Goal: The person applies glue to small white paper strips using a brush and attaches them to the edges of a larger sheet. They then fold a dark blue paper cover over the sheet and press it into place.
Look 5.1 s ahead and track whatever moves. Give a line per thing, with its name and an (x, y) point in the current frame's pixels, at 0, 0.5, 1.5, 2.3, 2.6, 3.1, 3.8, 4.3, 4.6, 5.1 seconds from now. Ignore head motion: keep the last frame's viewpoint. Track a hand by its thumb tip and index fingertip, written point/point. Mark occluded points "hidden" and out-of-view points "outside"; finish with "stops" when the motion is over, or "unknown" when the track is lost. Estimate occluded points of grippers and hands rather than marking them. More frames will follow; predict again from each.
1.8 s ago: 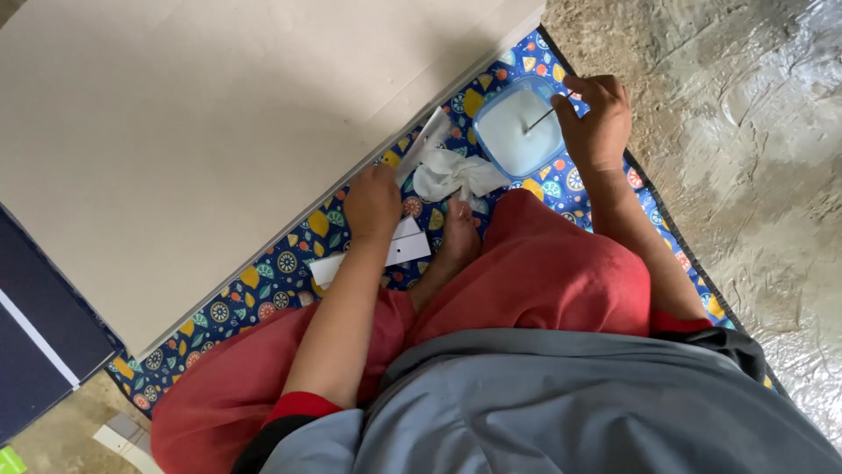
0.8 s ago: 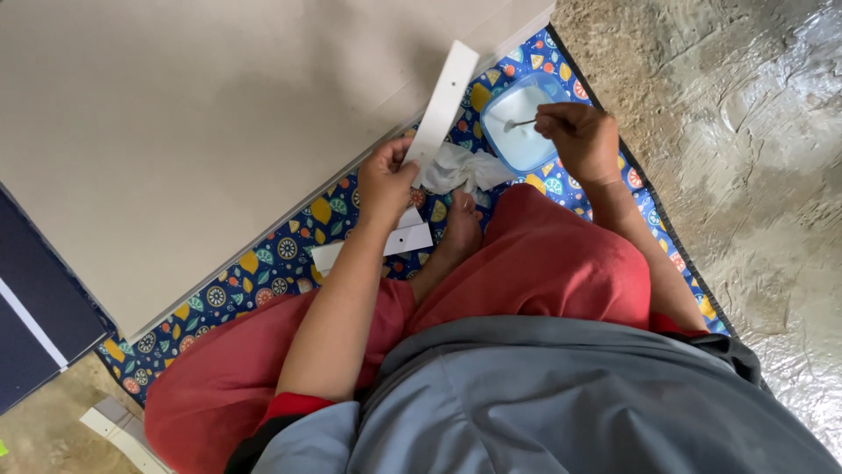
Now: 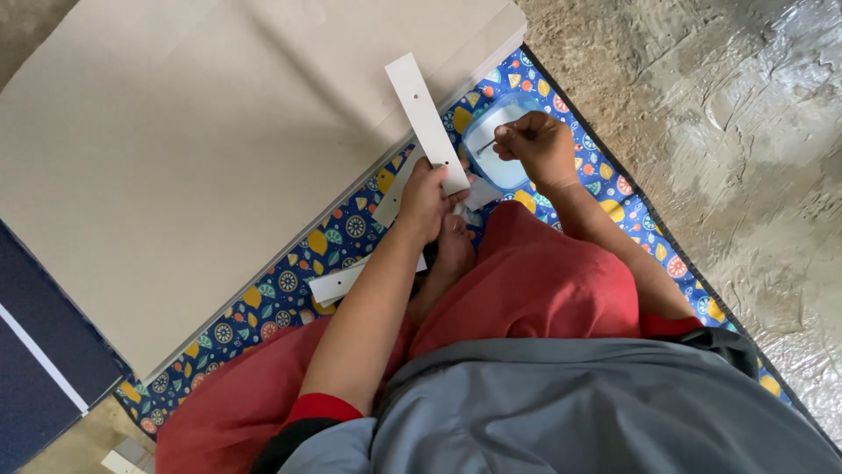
white paper strip with two holes: (428, 125) (435, 119) (438, 116) (431, 139) (419, 144) (401, 197) (386, 248) (403, 245) (393, 251) (399, 254)
thin glue brush: (495, 142) (497, 139) (501, 134) (474, 149) (419, 265) (404, 295) (453, 217) (427, 250) (422, 251) (466, 223)
left hand: (441, 169)/(442, 156) (447, 164)/(446, 152) (447, 163)/(446, 150) (406, 214)/(404, 171) (388, 232)/(387, 188) (379, 281)/(370, 214) (354, 332)/(359, 243) (353, 319)/(374, 242) (360, 333)/(372, 221) (350, 336)/(374, 240)
right hand: (499, 128)/(502, 132) (511, 127)/(509, 129) (522, 116)/(522, 120) (497, 157)/(515, 151) (434, 266)/(433, 275) (419, 299)/(428, 297) (501, 212)/(515, 196) (464, 235)/(475, 223) (452, 236)/(466, 225) (514, 219)/(537, 212)

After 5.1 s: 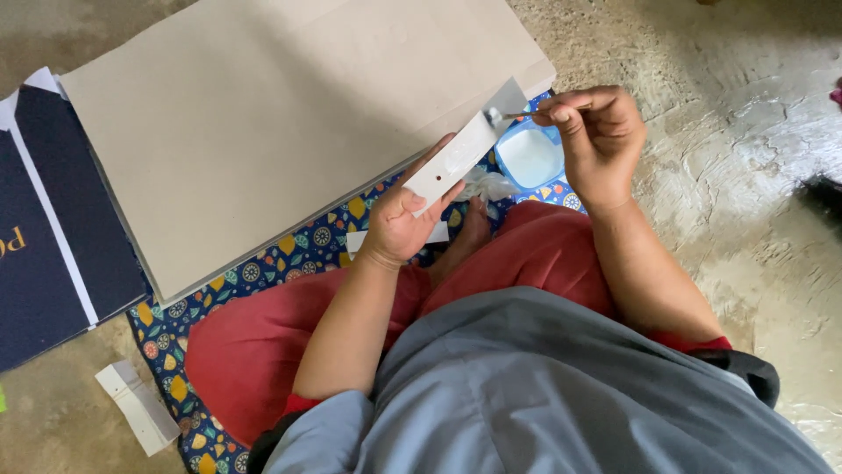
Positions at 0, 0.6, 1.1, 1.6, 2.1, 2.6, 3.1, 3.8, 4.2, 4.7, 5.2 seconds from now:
white paper strip with two holes: (468, 145) (467, 151) (461, 145) (474, 142) (471, 149) (469, 156) (478, 155) (477, 156) (470, 148) (461, 151) (450, 153)
thin glue brush: (524, 115) (523, 113) (507, 137) (482, 159) (523, 113) (525, 120) (497, 145) (505, 146) (507, 157) (547, 129) (562, 174)
left hand: (417, 206)/(450, 138) (416, 213)/(451, 145) (417, 209)/(441, 137) (434, 210)/(459, 134) (424, 212)/(456, 142) (426, 215)/(460, 145) (439, 216)/(469, 150) (439, 211)/(467, 152) (430, 209)/(457, 149) (418, 208)/(442, 155) (412, 196)/(428, 148)
right hand: (557, 109)/(572, 106) (553, 103)/(568, 100) (533, 129)/(539, 128) (502, 159)/(511, 151) (555, 109)/(571, 106) (562, 103)/(571, 101) (526, 126)/(533, 121) (532, 128)/(537, 116) (524, 140)/(524, 131) (567, 117)/(568, 113) (584, 155)/(584, 140)

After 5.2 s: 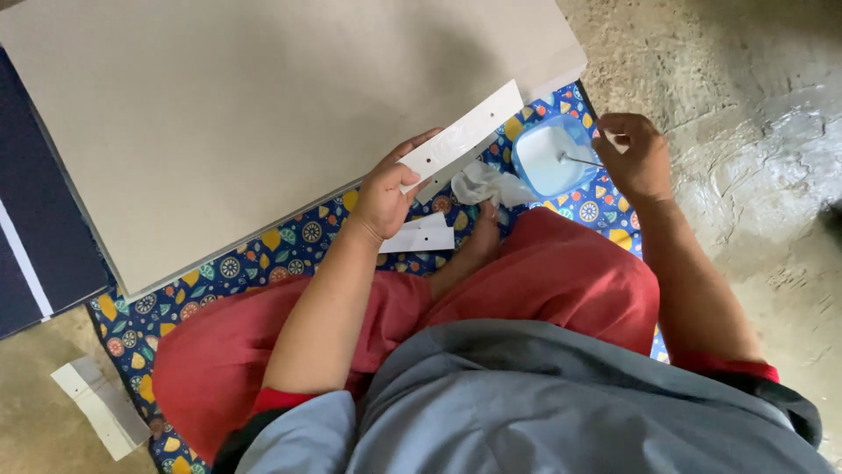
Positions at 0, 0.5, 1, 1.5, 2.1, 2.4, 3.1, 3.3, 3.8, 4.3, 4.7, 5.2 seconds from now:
white paper strip with two holes: (460, 136) (440, 120) (439, 110) (387, 133) (426, 121) (452, 103) (462, 105) (460, 104) (461, 89) (462, 86) (469, 75) (450, 77)
large beige sheet with dark blue reverse: (270, 97) (270, 97) (270, 97) (270, 97) (270, 97) (270, 97) (270, 97) (270, 97) (270, 97) (282, 93) (295, 78) (277, 78)
left hand: (414, 182)/(435, 127) (381, 164)/(406, 120) (384, 149)/(388, 134) (403, 156)/(403, 157) (332, 136)/(348, 129) (373, 138)/(365, 119) (394, 183)/(388, 142) (392, 188)/(389, 149) (388, 186)/(391, 166) (393, 181)/(398, 166) (400, 179)/(406, 155) (400, 178)/(398, 169)
right hand: (599, 143)/(601, 126) (496, 81)/(494, 86) (507, 63)/(490, 59) (417, 183)/(415, 146) (482, 120)/(476, 90) (505, 92)/(501, 67) (507, 125)/(505, 91) (507, 124)/(503, 92) (505, 118)/(504, 86) (503, 117)/(504, 86) (505, 110)/(505, 82) (494, 109)/(491, 73)

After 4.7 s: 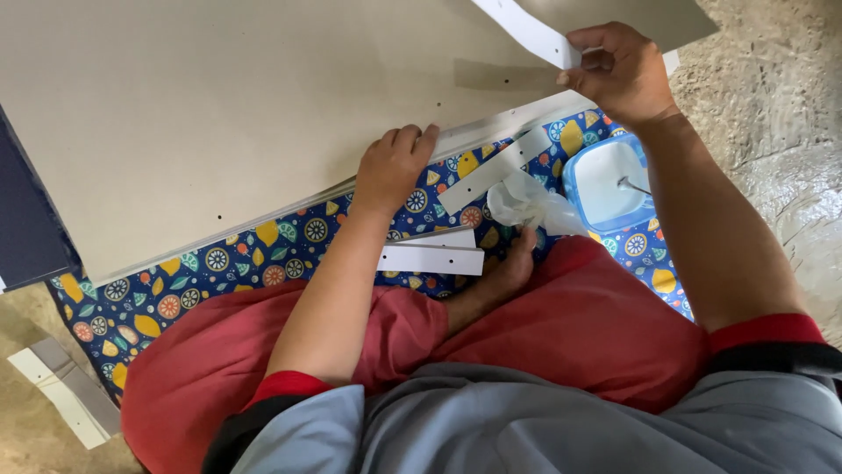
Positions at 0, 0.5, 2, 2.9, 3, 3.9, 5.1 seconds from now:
white paper strip with two holes: (526, 29) (502, 31) (491, 70) (480, 73) (480, 77) hidden outside
large beige sheet with dark blue reverse: (303, 71) (275, 93) (283, 113) (290, 102) (291, 101) (296, 80) (80, 74)
left hand: (420, 152)/(430, 124) (421, 156)/(421, 145) (420, 175)/(430, 159) (423, 176)/(428, 169) (418, 178)/(427, 172) (406, 154)/(415, 129) (206, 140)/(193, 122)
right hand: (563, 84)/(571, 46) (551, 84)/(557, 34) (543, 113)/(548, 74) (532, 113)/(537, 76) (536, 116)/(538, 79) unknown

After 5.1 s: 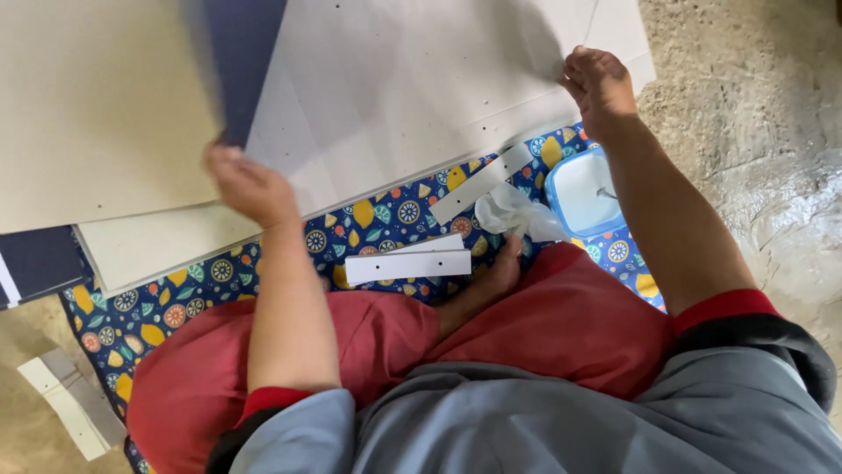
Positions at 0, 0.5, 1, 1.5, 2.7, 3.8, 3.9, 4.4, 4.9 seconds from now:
white paper strip with two holes: (591, 20) outside outside outside (471, 186) (531, 73) outside (515, 32) (441, 58)
large beige sheet with dark blue reverse: (132, 92) (252, 90) (150, 105) (220, 92) (216, 44) (211, 60) (211, 62) (298, 128) (326, 112)
left hand: (232, 153)/(222, 137) (341, 199)/(343, 184) (196, 233)/(209, 226) (309, 214)/(326, 197) outside unknown
right hand: (582, 54)/(576, 54) outside (545, 5)/(539, 2) (505, 38)/(508, 40) (485, 200)/(491, 162) (527, 122)/(533, 85) (564, 51)/(575, 23) (520, 78)/(528, 44) (491, 110)/(491, 79)

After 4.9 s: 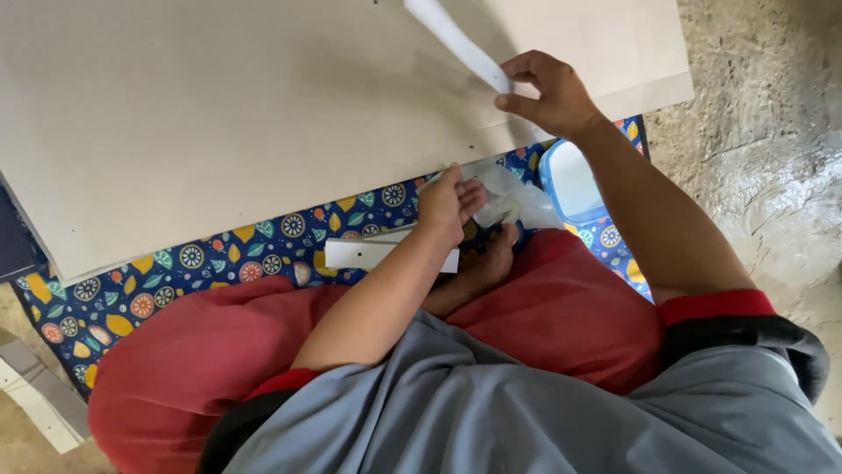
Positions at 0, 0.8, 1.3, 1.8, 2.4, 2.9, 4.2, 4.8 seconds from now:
white paper strip with two holes: (457, 39) (502, 132) (492, 148) (488, 155) stops
large beige sheet with dark blue reverse: (316, 79) (317, 93) (320, 103) (323, 111) stops
left hand: (453, 164)/(463, 173) (408, 158)/(449, 154) (437, 158)/(450, 168) stops
right hand: (501, 105)/(506, 71) (555, 148)/(557, 109) (547, 155)/(543, 121) (535, 165)/(537, 127) (537, 164)/(537, 130) (537, 166)/(538, 131) (533, 163)/(531, 132) (529, 160)/(530, 136)

